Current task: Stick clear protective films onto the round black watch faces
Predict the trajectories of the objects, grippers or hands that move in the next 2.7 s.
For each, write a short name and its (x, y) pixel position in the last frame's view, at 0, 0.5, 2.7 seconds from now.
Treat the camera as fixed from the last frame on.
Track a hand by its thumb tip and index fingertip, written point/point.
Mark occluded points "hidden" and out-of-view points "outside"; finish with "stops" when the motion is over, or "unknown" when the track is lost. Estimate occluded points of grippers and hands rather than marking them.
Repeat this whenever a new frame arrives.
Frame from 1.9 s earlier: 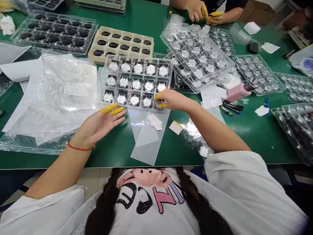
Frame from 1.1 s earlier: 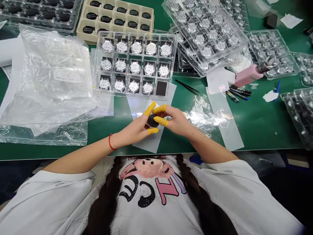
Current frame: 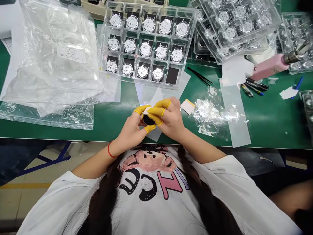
round black-faced watch: (149, 119) (153, 121) outside
small white wiping cloth: (148, 110) (160, 105) (188, 96)
left hand: (156, 126)/(150, 109) (159, 128)/(154, 113) (30, 115)/outside
right hand: (150, 117)/(146, 117) (160, 106)/(159, 106) unknown

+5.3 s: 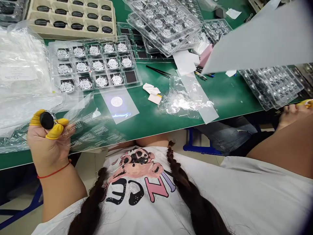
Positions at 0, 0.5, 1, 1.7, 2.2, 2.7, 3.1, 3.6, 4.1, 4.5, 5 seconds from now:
round black-faced watch: (47, 120) (54, 155) (12, 187) (40, 160) (9, 182) (2, 192) (38, 140) (94, 86) (88, 81) (91, 96) (101, 88)
clear sheet of printed protective films: (90, 127) (92, 149) (60, 169) (77, 150) (63, 171) (57, 174) (80, 131) (120, 107) (118, 107) (130, 104) (121, 108)
translucent white backing strip: (119, 104) (119, 104) (119, 104) (123, 109) (59, 95) outside outside outside outside outside hidden
left hand: (71, 127)/(49, 115) (69, 161)/(52, 142) (34, 190)/(14, 173) (60, 166)/(37, 150) (26, 193)/(8, 166) (35, 191)/(2, 176) (65, 140)/(31, 130) (108, 94)/(91, 76) (109, 95)/(85, 72) (106, 99)/(92, 90) (113, 100)/(100, 77)

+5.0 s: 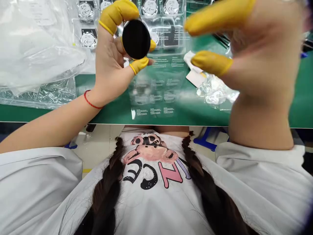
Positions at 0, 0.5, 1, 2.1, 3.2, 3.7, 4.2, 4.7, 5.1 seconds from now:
round black-faced watch: (136, 39) (124, 41) (131, 49) (130, 49) (123, 41) (131, 48) (147, 66) stops
clear sheet of printed protective films: (156, 82) (152, 80) (157, 85) (164, 88) (152, 82) (154, 82) (160, 96) (159, 98) (159, 99)
left hand: (147, 67)/(139, 14) (137, 57)/(123, 18) (138, 94)/(125, 32) (134, 68)/(128, 39) (138, 66)/(117, 25) (145, 68)/(128, 30) (158, 79)/(150, 54) (156, 83)/(151, 57) (157, 82)/(152, 56)
right hand: (192, 56)/(188, 33) (169, 67)/(167, 56) (182, 51)/(182, 59) (177, 66)/(173, 60) (173, 63)/(174, 46) (180, 53)/(183, 53) (163, 39)/(168, 47) (145, 57)/(152, 60) (144, 54)/(152, 57)

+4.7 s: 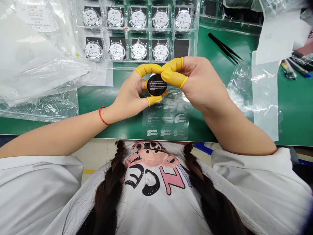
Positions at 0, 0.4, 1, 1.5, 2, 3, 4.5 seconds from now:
right hand: (154, 76)/(163, 80) (155, 74)/(163, 77) (158, 75)/(162, 79) (156, 74)/(162, 79) (156, 76)/(163, 80) (156, 80)/(165, 82) (161, 80)/(167, 83)

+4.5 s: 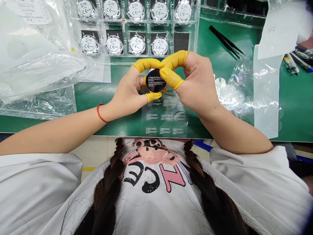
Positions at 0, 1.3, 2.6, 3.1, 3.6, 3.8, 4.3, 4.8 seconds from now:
yellow and white scraper card: hidden hidden (208, 86) (210, 59) (164, 76) (164, 80) (159, 96) (194, 54)
left hand: (164, 99)/(160, 67) (166, 97)/(160, 66) (163, 95)/(159, 70) (164, 96)/(159, 71) (165, 96)/(159, 72) (165, 95)/(161, 72) (165, 97)/(161, 72) (166, 93)/(158, 70)
right hand: (160, 75)/(166, 78) (165, 73)/(167, 79) (204, 97)/(212, 75) (200, 74)/(214, 64) (166, 81)/(161, 79) (166, 81)/(158, 80) (165, 93)/(158, 96) (195, 58)/(191, 59)

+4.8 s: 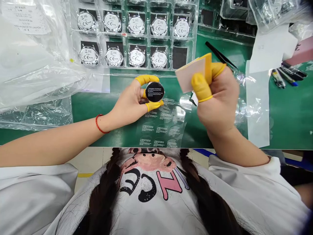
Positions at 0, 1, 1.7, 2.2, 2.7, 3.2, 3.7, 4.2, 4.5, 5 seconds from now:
round black-faced watch: (155, 92) (156, 96) (154, 96) (156, 97) (156, 94) (157, 96) (155, 94) (159, 98) (161, 103) (160, 104)
yellow and white scraper card: (194, 74) (159, 107) (157, 96) (161, 81) (176, 81) (161, 106) (161, 106) (176, 93) (186, 85) (186, 85)
clear sheet of printed protective films: (162, 123) (160, 129) (161, 127) (162, 127) (164, 126) (160, 129) (158, 130) (164, 129) (165, 131) (164, 132)
left hand: (165, 106)/(158, 83) (160, 110)/(158, 85) (162, 109)/(159, 86) (163, 110)/(159, 85) (167, 110)/(161, 86) (167, 110)/(161, 86) (165, 109)/(158, 85) (166, 114)/(162, 89) (166, 118)/(165, 92) (164, 118)/(165, 94)
right hand: (194, 78)/(190, 76) (164, 106)/(160, 109) (162, 96)/(156, 95) (167, 85)/(163, 88) (181, 82)/(174, 83) (167, 99)/(159, 108) (164, 106)/(159, 106) (169, 97)/(167, 93) (159, 109)/(161, 104) (155, 114)/(161, 105)

